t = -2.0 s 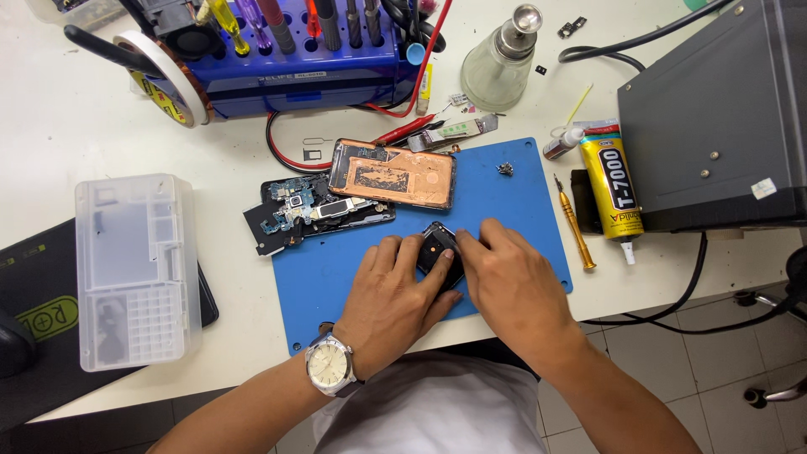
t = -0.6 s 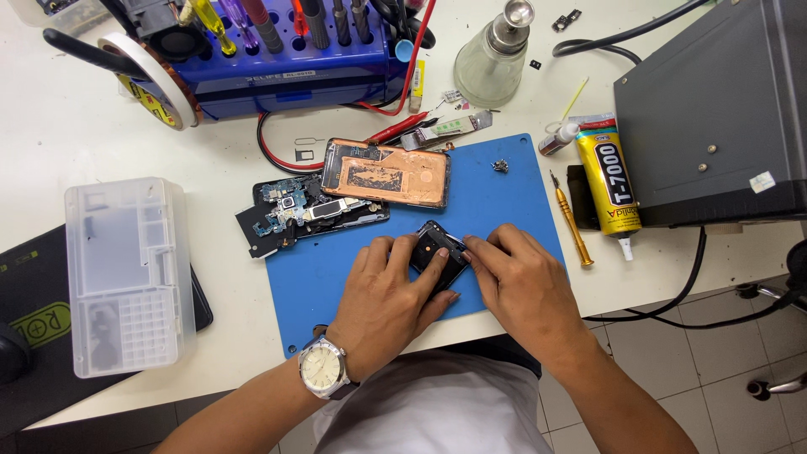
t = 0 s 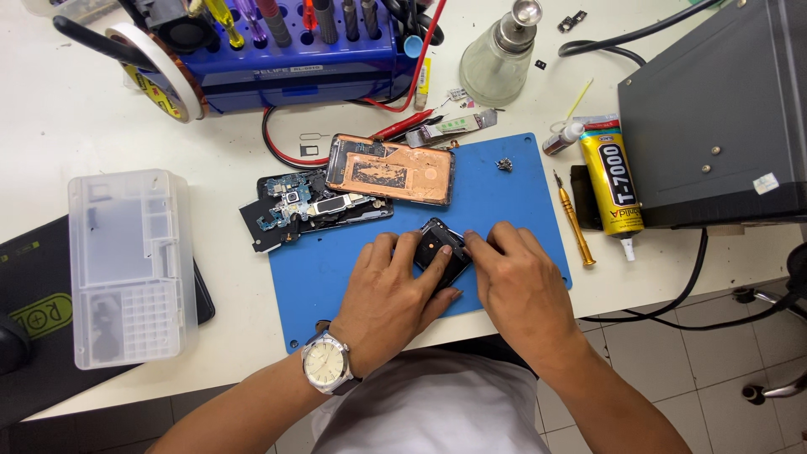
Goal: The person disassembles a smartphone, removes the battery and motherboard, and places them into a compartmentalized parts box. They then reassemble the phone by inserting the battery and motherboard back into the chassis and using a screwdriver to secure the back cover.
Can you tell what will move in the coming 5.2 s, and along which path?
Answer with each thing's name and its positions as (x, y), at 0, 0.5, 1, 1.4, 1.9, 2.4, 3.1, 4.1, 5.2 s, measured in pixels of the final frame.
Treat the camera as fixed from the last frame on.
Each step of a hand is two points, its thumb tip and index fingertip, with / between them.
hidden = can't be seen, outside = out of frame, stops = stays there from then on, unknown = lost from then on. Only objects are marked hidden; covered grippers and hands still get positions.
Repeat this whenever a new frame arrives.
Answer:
dark blue fine-tipped tweezers: (469, 245) (465, 242) (467, 242) (467, 243) (459, 234) (470, 230) (487, 219) (490, 232) (500, 231)
right hand: (477, 253)/(466, 232) (481, 253)/(463, 240) (476, 249)/(462, 238) (476, 250)/(463, 238) (467, 241)/(455, 231) (455, 229)/(448, 221) (473, 211)/(472, 215) (481, 231)/(478, 226) (485, 225)/(478, 225)

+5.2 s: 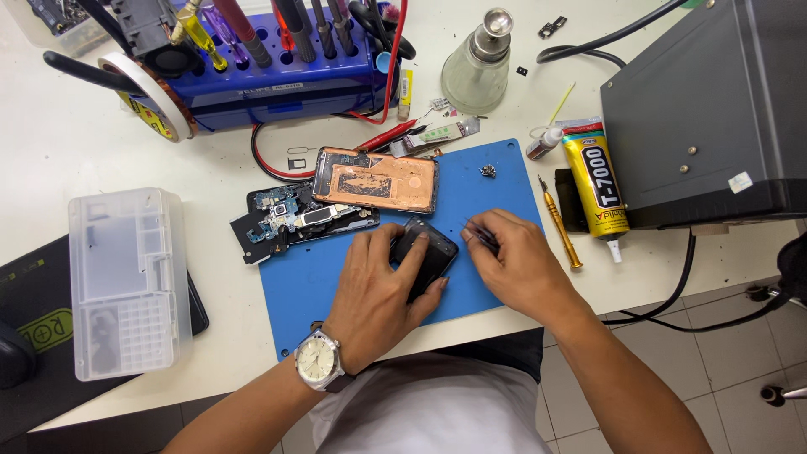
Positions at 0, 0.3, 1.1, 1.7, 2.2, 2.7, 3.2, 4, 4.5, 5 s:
black phone mid-frame with orange strip: (409, 270) (398, 287) (401, 299) stops
dark blue fine-tipped tweezers: (485, 237) (489, 247) (443, 254) (444, 250) (443, 250) (444, 250) (441, 246) (441, 246) (441, 245) (449, 245)
left hand: (439, 280)/(426, 238) (435, 281)/(396, 236) (432, 307)/(407, 243) stops
right hand: (470, 231)/(464, 232) (471, 249)/(466, 231) (441, 259)/(436, 246) (442, 256)/(434, 242) (440, 256)/(431, 240) (440, 256)/(431, 242) (438, 253)/(429, 240) (435, 251)/(427, 237) stops

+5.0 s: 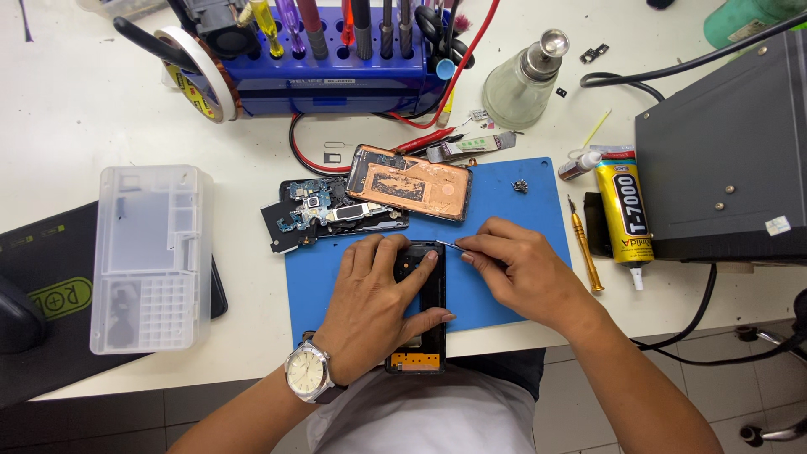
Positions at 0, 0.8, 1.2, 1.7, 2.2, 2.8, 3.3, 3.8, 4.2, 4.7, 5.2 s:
dark blue fine-tipped tweezers: (477, 255) (481, 250) (478, 253) (490, 253) (537, 239) (488, 234) (465, 263) (441, 270) (441, 266) (439, 265) (433, 259)
left hand: (452, 314)/(435, 252) (454, 301)/(423, 240) (442, 250)/(437, 229) (425, 227)/(426, 240) (480, 255)/(490, 220) (446, 302)/(440, 249) (428, 278)/(404, 242) stops
right hand: (467, 255)/(454, 244) (469, 254)/(455, 241) (468, 251)/(458, 246) (482, 253)/(475, 246) (520, 232)/(515, 218) (475, 236)/(479, 223) (467, 269)/(457, 255) (448, 273)/(442, 275) (446, 272)/(444, 276) (448, 283)/(441, 261) (447, 272)/(435, 264)

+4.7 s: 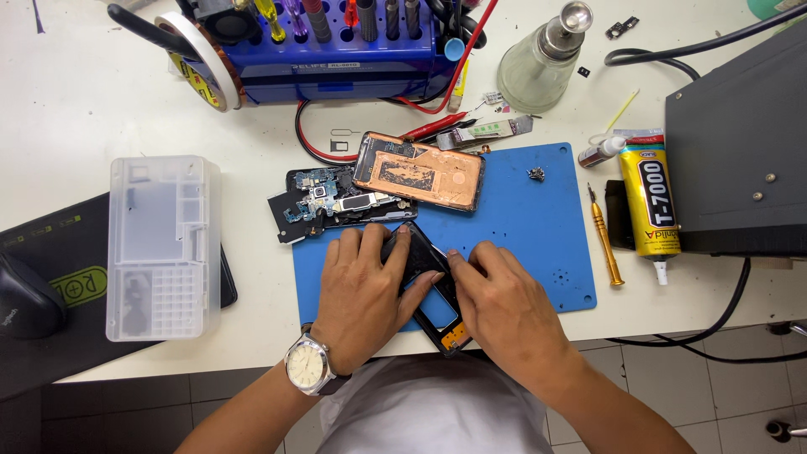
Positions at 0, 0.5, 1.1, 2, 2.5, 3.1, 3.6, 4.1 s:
dark blue fine-tipped tweezers: (448, 259) (442, 251) (435, 242) stops
left hand: (439, 271)/(405, 230) (434, 273)/(406, 234) (430, 274)/(406, 235) (413, 268)/(406, 236) stops
right hand: (457, 277)/(450, 253) (456, 266)/(444, 257) (448, 254)/(436, 252) (443, 247)/(432, 247) (443, 250)/(433, 244) (441, 244)/(429, 241) (450, 253)/(434, 249) (446, 251)/(438, 245)

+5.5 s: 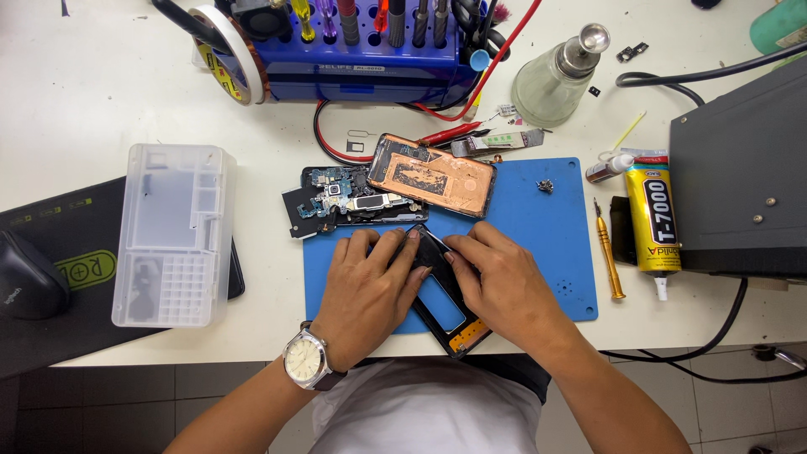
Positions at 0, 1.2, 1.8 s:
dark blue fine-tipped tweezers: (445, 247) (465, 260) (464, 260)
left hand: (423, 268)/(418, 238) (431, 274)/(438, 257) (433, 274)/(438, 259)
right hand: (452, 252)/(442, 245) (475, 268)/(463, 263) (474, 269)/(461, 265)

